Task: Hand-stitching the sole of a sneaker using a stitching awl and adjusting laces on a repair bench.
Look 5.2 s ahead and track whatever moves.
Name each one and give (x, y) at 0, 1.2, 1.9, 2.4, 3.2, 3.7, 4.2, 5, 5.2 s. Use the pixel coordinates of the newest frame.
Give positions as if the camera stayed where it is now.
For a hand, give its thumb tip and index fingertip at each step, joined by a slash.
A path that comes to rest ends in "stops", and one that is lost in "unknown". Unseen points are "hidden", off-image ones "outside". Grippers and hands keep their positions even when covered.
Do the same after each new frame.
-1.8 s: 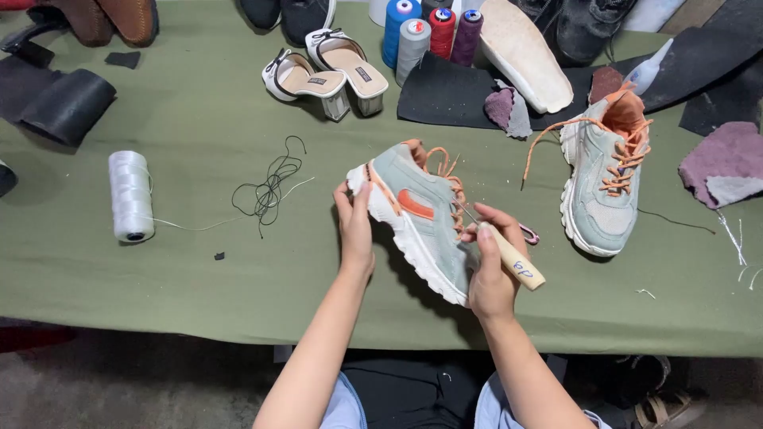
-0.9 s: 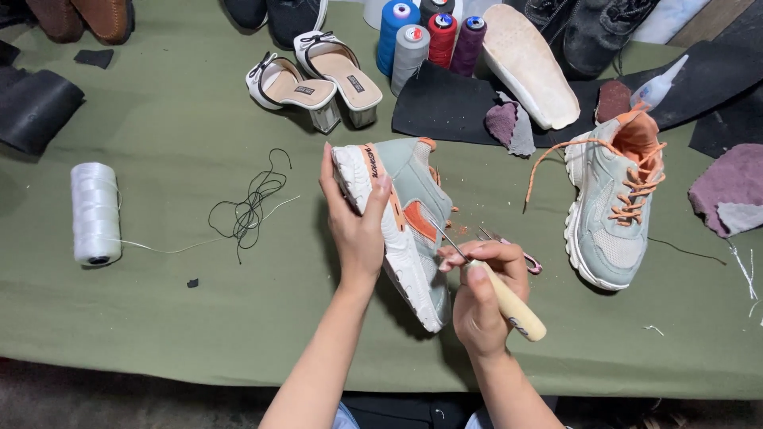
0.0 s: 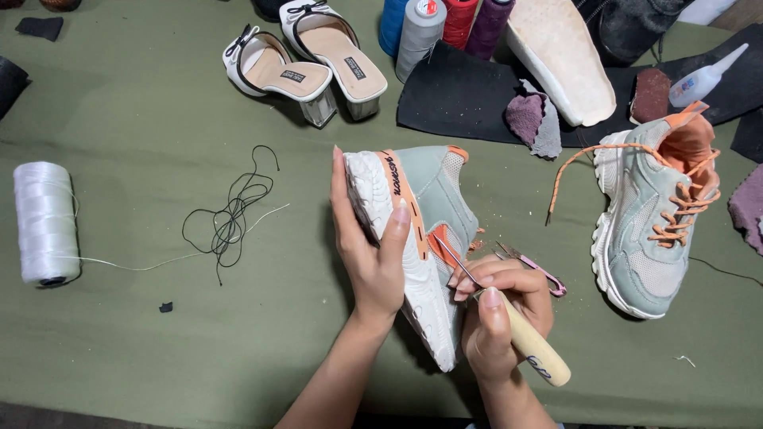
right hand: (490, 291)/(486, 287) (497, 296)/(494, 290) (501, 298)/(499, 292) (499, 303)/(497, 296) (501, 299)/(500, 293) (504, 297)/(504, 294) (501, 303)/(500, 299) stops

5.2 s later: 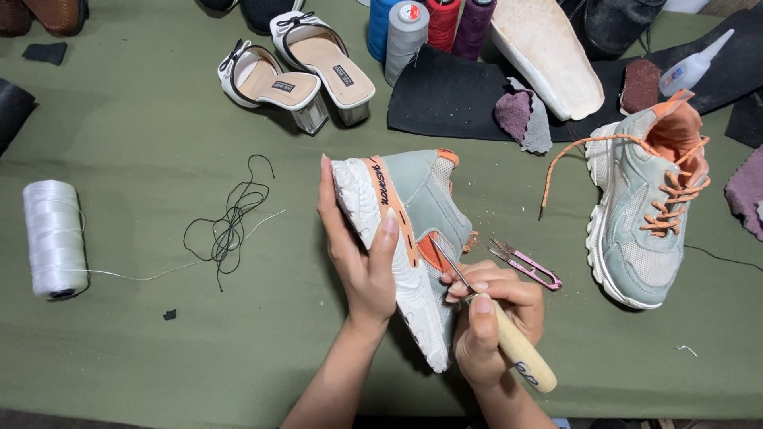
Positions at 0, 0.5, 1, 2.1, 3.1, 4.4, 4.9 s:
mint and orange sneaker: (409, 248) (409, 247) (409, 248) (407, 249) (408, 249) (413, 249) (530, 254)
wooden-handled stitching awl: (505, 335) (509, 330) (506, 335) (510, 338) (508, 339) (534, 340) (692, 257)
left hand: (386, 216)/(324, 166) (386, 215)/(325, 165) (386, 215)/(325, 165) (384, 217)/(322, 167) (387, 218)/(323, 167) (386, 215)/(324, 167) (656, 348)/(747, 379)
right hand: (482, 297)/(484, 293) (486, 292)/(486, 288) (485, 298)/(485, 293) (486, 299)/(488, 298) (481, 302)/(483, 298) (513, 298)/(517, 291) (726, 216)/(681, 188)

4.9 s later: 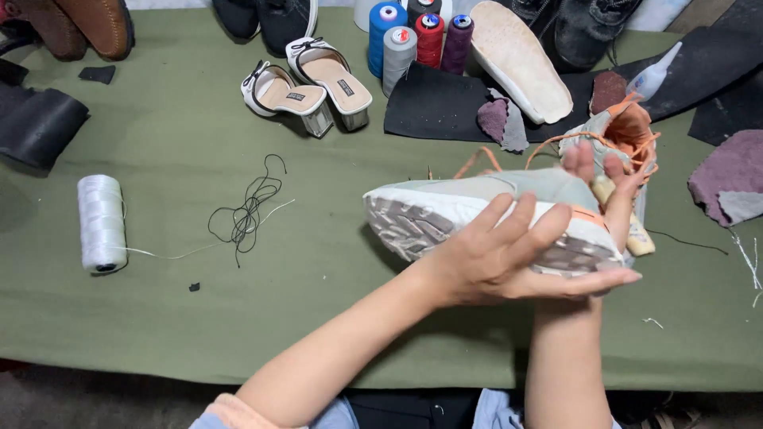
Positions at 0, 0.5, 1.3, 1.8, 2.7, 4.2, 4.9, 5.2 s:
mint and orange sneaker: (489, 214) (425, 200) (401, 246) (399, 231) (394, 210) stops
wooden-handled stitching awl: (622, 217) (634, 248) (516, 254) (503, 253) (512, 193) (488, 205) (490, 203) (493, 197)
left hand: (568, 265)/(628, 280) (419, 147)/(371, 78) (424, 187)/(423, 156) (409, 178)/(406, 147) (399, 150)/(391, 126) (392, 146)/(389, 131) stops
right hand: (639, 179)/(613, 163) (657, 214)/(609, 190) (506, 245)/(491, 247) (488, 241)/(489, 240) (479, 190)/(483, 185) (467, 195)/(466, 193) (469, 193)/(472, 189) (480, 191)/(483, 178)

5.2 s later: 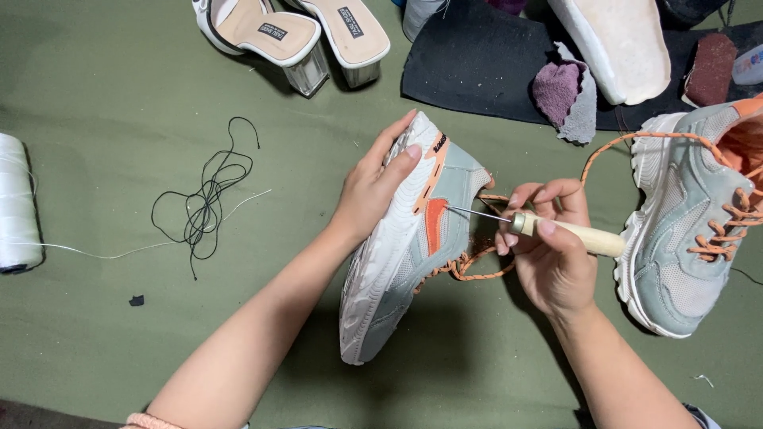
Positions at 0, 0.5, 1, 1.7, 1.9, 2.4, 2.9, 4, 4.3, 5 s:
mint and orange sneaker: (409, 236) (408, 236) (409, 237) (408, 236) (407, 236) (407, 236) (407, 238) (537, 307) (519, 371) (438, 359)
wooden-handled stitching awl: (558, 234) (548, 229) (552, 228) (542, 230) (541, 231) (541, 229) (697, 212) (587, 256) stops
left hand: (421, 145)/(414, 110) (423, 144)/(415, 109) (422, 146)/(415, 110) (415, 142)/(414, 108) (414, 143)/(413, 109) (415, 145)/(414, 110) (406, 147)/(412, 114) (634, 221)/(613, 44) (503, 263)/(418, 110) (368, 312)/(360, 203)
right hand: (543, 224)/(544, 198) (519, 219)/(520, 212) (522, 219)/(534, 215) (520, 220)/(527, 219) (517, 220)/(525, 219) (521, 219)/(526, 219) (692, 178)/(692, 191) (632, 283)/(550, 229) (579, 355)/(541, 268) outside/(504, 300)

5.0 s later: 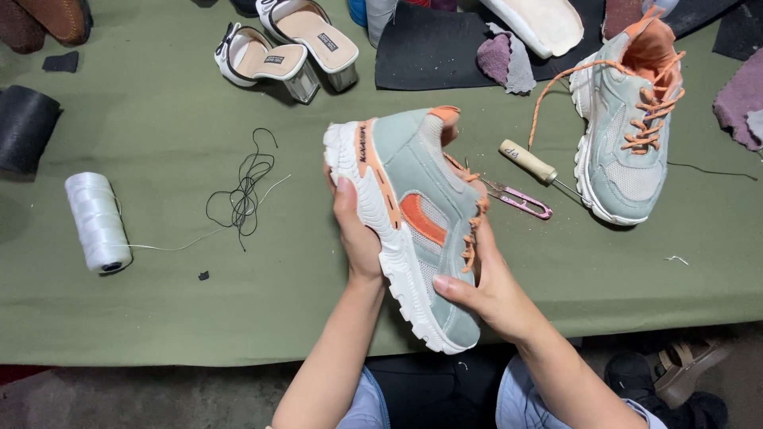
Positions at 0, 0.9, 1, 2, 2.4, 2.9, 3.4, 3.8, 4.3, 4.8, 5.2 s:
mint and orange sneaker: (415, 226) (381, 241) (393, 235) (314, 176) (258, 180) (241, 190) stops
mint and orange sneaker: (625, 125) (625, 125) (625, 125) (625, 125) (628, 115) (626, 123) (473, 197) (447, 217) (409, 207) (422, 190) (443, 171)
pink thread snips: (519, 199) (519, 199) (519, 199) (519, 199) (519, 199) (519, 199) (519, 199) (519, 199) (519, 199) (563, 184) (534, 186)
left hand: (351, 173)/(341, 126) (362, 278)/(384, 257) (365, 273)/(366, 254) (294, 158)/(282, 184) (255, 165)/(242, 169) (306, 168)/(280, 148) (459, 224)/(424, 174) (433, 239)/(402, 204) (399, 218)/(365, 204) (406, 213)/(386, 200) (445, 274)/(442, 255)
right hand: (433, 282)/(463, 193) (420, 332)/(455, 284) (409, 316)/(446, 233) (563, 157)/(636, 112) (602, 145)/(700, 88) (638, 136)/(674, 106) (516, 215)/(512, 189) (486, 230)/(478, 195) (530, 188)/(541, 157) (585, 182)/(577, 183) (541, 185)/(541, 182)

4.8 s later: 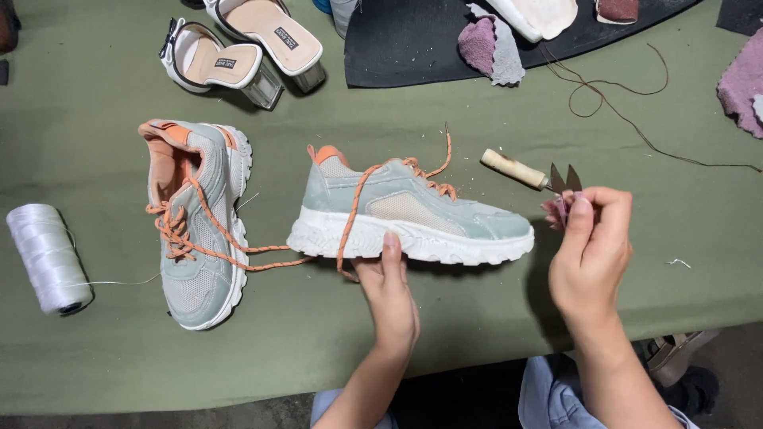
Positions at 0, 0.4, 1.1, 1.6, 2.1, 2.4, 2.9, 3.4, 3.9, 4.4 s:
mint and orange sneaker: (405, 214) (428, 193) (447, 200) (453, 224) (457, 228) (456, 228) (454, 227) (456, 224) (486, 223) (463, 213)
pink thread snips: (564, 200) (531, 203) (525, 260) (461, 303) (462, 299) (462, 299) (449, 285) (444, 275) (464, 278) (486, 294)
left hand: (389, 241)/(367, 221) (436, 313)/(431, 290) (412, 246)/(383, 197) (395, 252)/(401, 224) (396, 260)/(404, 232) (395, 259)/(403, 234) (396, 258)/(402, 236) (386, 258)/(399, 230) (423, 262)/(420, 234) (400, 253)/(412, 229)
right hand: (589, 202)/(580, 201) (540, 207)/(539, 199) (533, 259)/(537, 243) (465, 296)/(435, 316) (468, 287)/(435, 317) (467, 287)/(436, 317) (458, 291)/(433, 308) (447, 282)/(440, 299) (469, 284)/(455, 304) (488, 287)/(476, 313)

